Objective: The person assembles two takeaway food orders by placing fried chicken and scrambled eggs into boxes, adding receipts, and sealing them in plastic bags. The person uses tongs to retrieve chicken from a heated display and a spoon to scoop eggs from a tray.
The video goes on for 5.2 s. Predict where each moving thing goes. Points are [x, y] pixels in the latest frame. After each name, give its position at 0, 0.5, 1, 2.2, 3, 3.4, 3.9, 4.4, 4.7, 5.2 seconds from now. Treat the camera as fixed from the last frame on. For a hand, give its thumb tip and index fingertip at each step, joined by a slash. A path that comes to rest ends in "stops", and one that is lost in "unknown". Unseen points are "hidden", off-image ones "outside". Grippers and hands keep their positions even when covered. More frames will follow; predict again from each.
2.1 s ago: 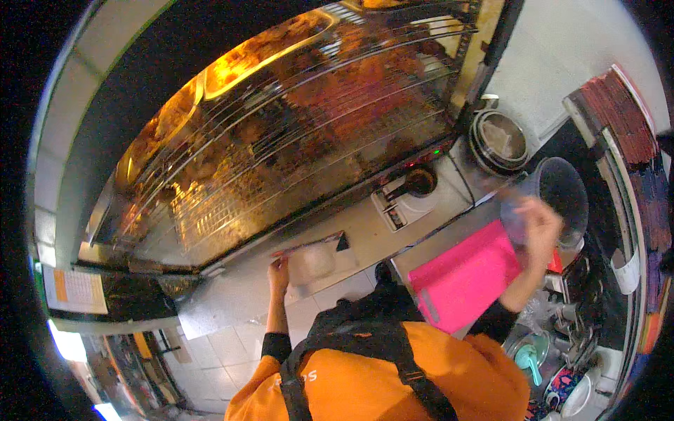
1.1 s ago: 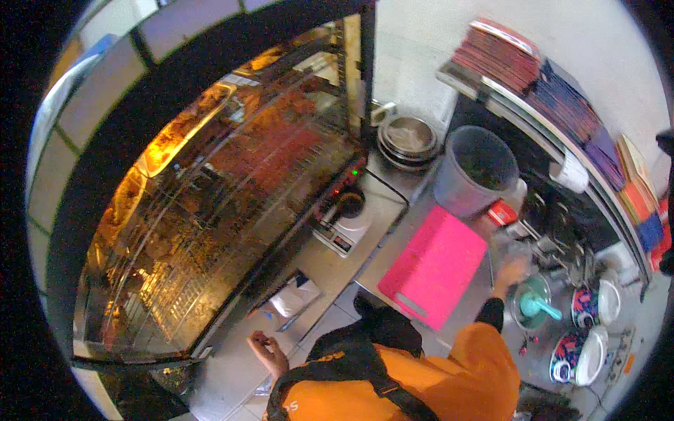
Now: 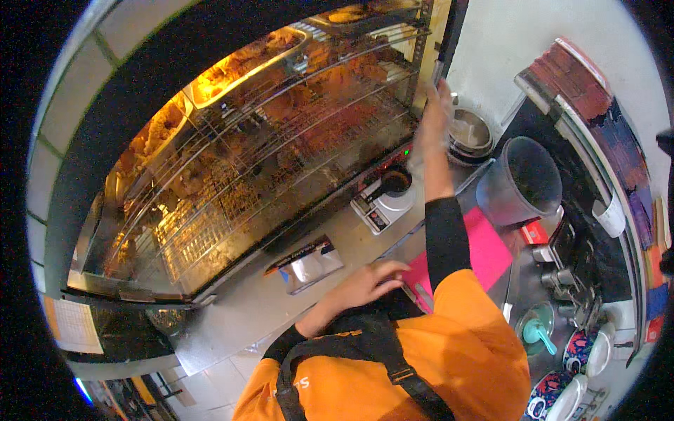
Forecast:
fried chicken cutlet: hidden hidden hidden [463, 156] [449, 282] stops
white-handled knife: [509, 305] hidden hidden hidden [507, 294] [461, 280] [468, 278] [453, 280] [447, 282] [487, 284]
sliding glass display door: [353, 116] [253, 173] stops
left hand: [395, 284]/[401, 270] [325, 281]/[326, 274] [310, 312]/[309, 306] [316, 312]/[318, 304] [441, 267]/[448, 260] [475, 253]/[479, 251] [489, 254]/[492, 251] [472, 252]/[475, 248] [459, 252]/[462, 248] [498, 262]/[498, 258]
right hand: [431, 91]/[441, 84] [374, 16]/[367, 7] [368, 23]/[361, 18] [494, 176]/[494, 162] [487, 309]/[492, 305] [443, 300]/[443, 303] [450, 303]/[449, 306] [436, 303]/[436, 303] [431, 302]/[432, 302] [467, 306]/[468, 303]

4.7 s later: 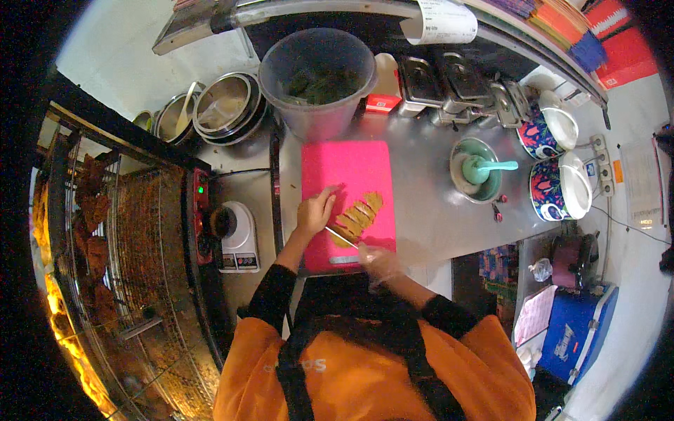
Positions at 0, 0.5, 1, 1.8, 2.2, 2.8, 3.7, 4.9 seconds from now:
purple and orange takeaway box: hidden hidden hidden [253, 333] [236, 336] [246, 324] [258, 323] [254, 305]
fried chicken cutlet: [356, 219] [356, 219] [356, 219] [347, 205] [244, 331] [240, 327] stops
white-handled knife: [345, 240] [381, 201] [399, 177] [389, 213] [389, 213] [389, 213] [389, 213] hidden
sliding glass display door: [153, 353] [153, 353] [153, 353] [153, 353] [153, 353] [153, 353] [153, 353] [131, 271]
paper order receipt: [442, 23] [442, 23] [442, 23] [442, 23] [442, 23] [442, 23] [429, 25] [258, 348]
left hand: [333, 195]/[332, 187] [375, 162]/[373, 157] [311, 187]/[308, 175] [272, 336]/[266, 329] [273, 330]/[244, 323] [275, 340]/[257, 338] [262, 348]/[258, 349] [255, 330]/[251, 333]
right hand: [363, 250]/[364, 248] [393, 219]/[392, 215] [415, 205]/[416, 191] [334, 217]/[331, 206] [248, 334]/[232, 322] [269, 305]/[253, 296] [443, 32]/[448, 29] [155, 153]/[136, 160]

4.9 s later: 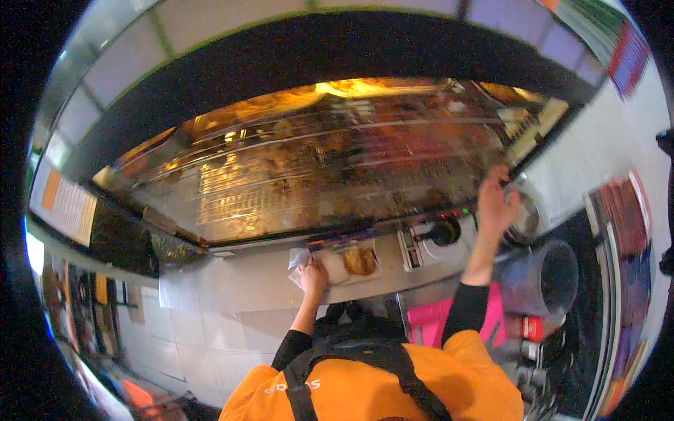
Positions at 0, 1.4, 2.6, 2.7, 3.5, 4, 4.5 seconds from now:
purple and orange takeaway box: [345, 261] [172, 385] [124, 419] hidden hidden hidden hidden
fried chicken cutlet: [359, 260] [169, 377] [123, 416] stops
paper order receipt: [299, 264] [173, 406] outside outside outside outside outside
left hand: [320, 262]/[311, 255] [175, 403]/[179, 397] outside outside outside outside outside
right hand: [516, 192]/[506, 169] [165, 367]/[166, 364] [127, 417]/[124, 415] outside outside outside outside

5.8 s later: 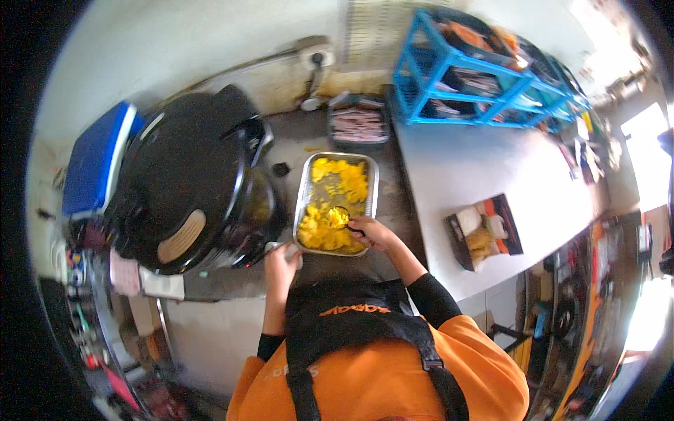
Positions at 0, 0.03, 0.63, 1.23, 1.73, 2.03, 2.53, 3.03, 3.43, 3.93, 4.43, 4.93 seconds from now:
paper order receipt: [282, 253] [283, 247] [466, 191] [469, 199] [466, 199] [466, 199] [448, 194] [301, 195] [323, 200] [392, 198] [472, 288] [527, 300]
black serving spoon: [340, 219] [346, 215] [487, 226] [477, 220] [482, 224] [464, 223] [478, 215] [329, 217] stops
scoop of scrambled egg: [337, 217] [344, 214] [490, 223] [479, 221] [470, 220] stops
left hand: [302, 251]/[292, 241] [301, 247]/[293, 237] [463, 210]/[456, 204] [463, 215]/[464, 208] [456, 214]/[461, 208] [452, 216]/[457, 209] [436, 203]/[442, 190] [296, 221]/[302, 210] [319, 228]/[324, 217] [386, 233]/[390, 202] [286, 322]/[293, 301] [442, 209]/[440, 199]
right hand: [347, 224]/[342, 227] [356, 220]/[350, 223] [488, 235]/[491, 229] [474, 240]/[487, 222] [475, 239]/[493, 226] [465, 242]/[479, 226] [470, 238]/[486, 219] [440, 168]/[439, 162] [469, 176]/[469, 175] [440, 217]/[439, 213] [475, 292]/[475, 283] [506, 306]/[511, 293]

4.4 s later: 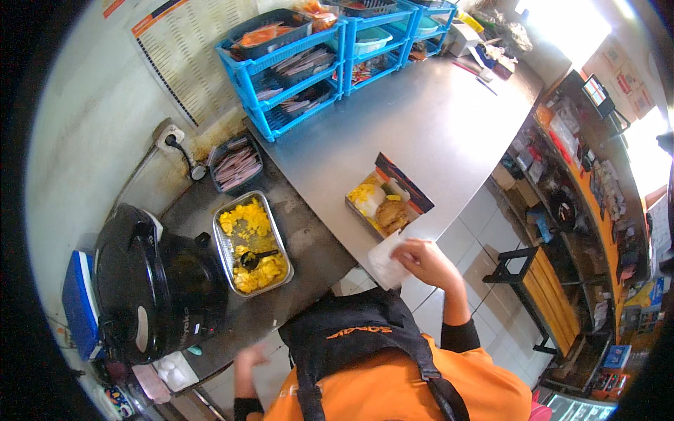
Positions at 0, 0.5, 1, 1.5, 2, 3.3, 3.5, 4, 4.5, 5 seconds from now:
purple and orange takeaway box: [388, 198] [388, 198] [411, 181] [460, 106] [471, 97] stops
fried chicken cutlet: [391, 215] [391, 215] [414, 187] [460, 112] [467, 103] stops
paper order receipt: [388, 261] [479, 234] [512, 133] [479, 128] [491, 120] [491, 120] [491, 120] [487, 124] [483, 130] [482, 128]
scoop of scrambled egg: [362, 194] [362, 194] [386, 183] [451, 121] [463, 109] stops
blue pen: [485, 85] [485, 85] [485, 85] [485, 85] [485, 85] [485, 85] [485, 85] [499, 106] [497, 114] [486, 86]
left hand: [272, 361]/[270, 341] [338, 196]/[334, 188] [357, 194]/[355, 198] [435, 139]/[433, 142] [453, 149]/[450, 149] [497, 208]/[485, 202] [496, 190]/[485, 184] [494, 144]/[490, 135] [493, 149]/[487, 140] [449, 109]/[424, 102]
right hand: [403, 260]/[398, 251] [462, 251]/[461, 234] [504, 153]/[506, 134] [478, 135]/[478, 129] [407, 38]/[399, 32] [483, 84]/[480, 81] [477, 96]/[475, 89] [491, 114]/[489, 114] [489, 123]/[487, 122] [462, 99]/[461, 79]

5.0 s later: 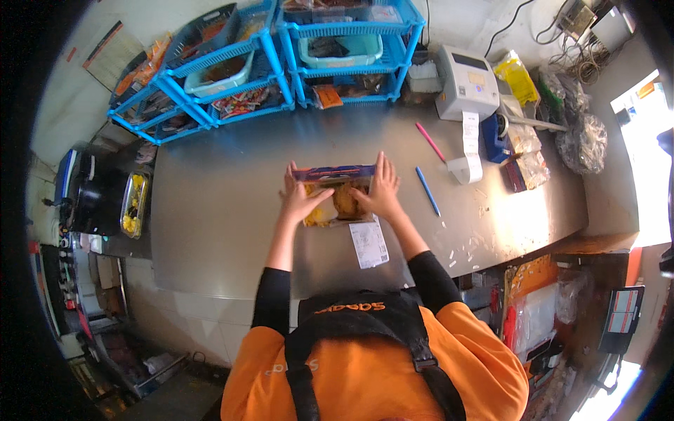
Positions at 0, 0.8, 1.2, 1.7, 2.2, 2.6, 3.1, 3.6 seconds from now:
purple and orange takeaway box: [337, 196] [336, 202] [348, 203] [341, 211] [349, 208] [368, 192] [356, 198] [356, 198]
left hand: [325, 191]/[291, 167] [308, 195]/[317, 181] [325, 226]/[333, 189] [324, 252]/[335, 230] [341, 234]/[348, 197] [363, 218]/[375, 190] [462, 185]/[460, 183] [467, 186]/[467, 181]
right hand: [361, 187]/[387, 156] [369, 217]/[360, 202] [386, 179]/[365, 176] [359, 202]/[370, 198] [366, 209]/[377, 199] [470, 184]/[486, 173] [475, 187]/[483, 179] [480, 179]/[478, 170]

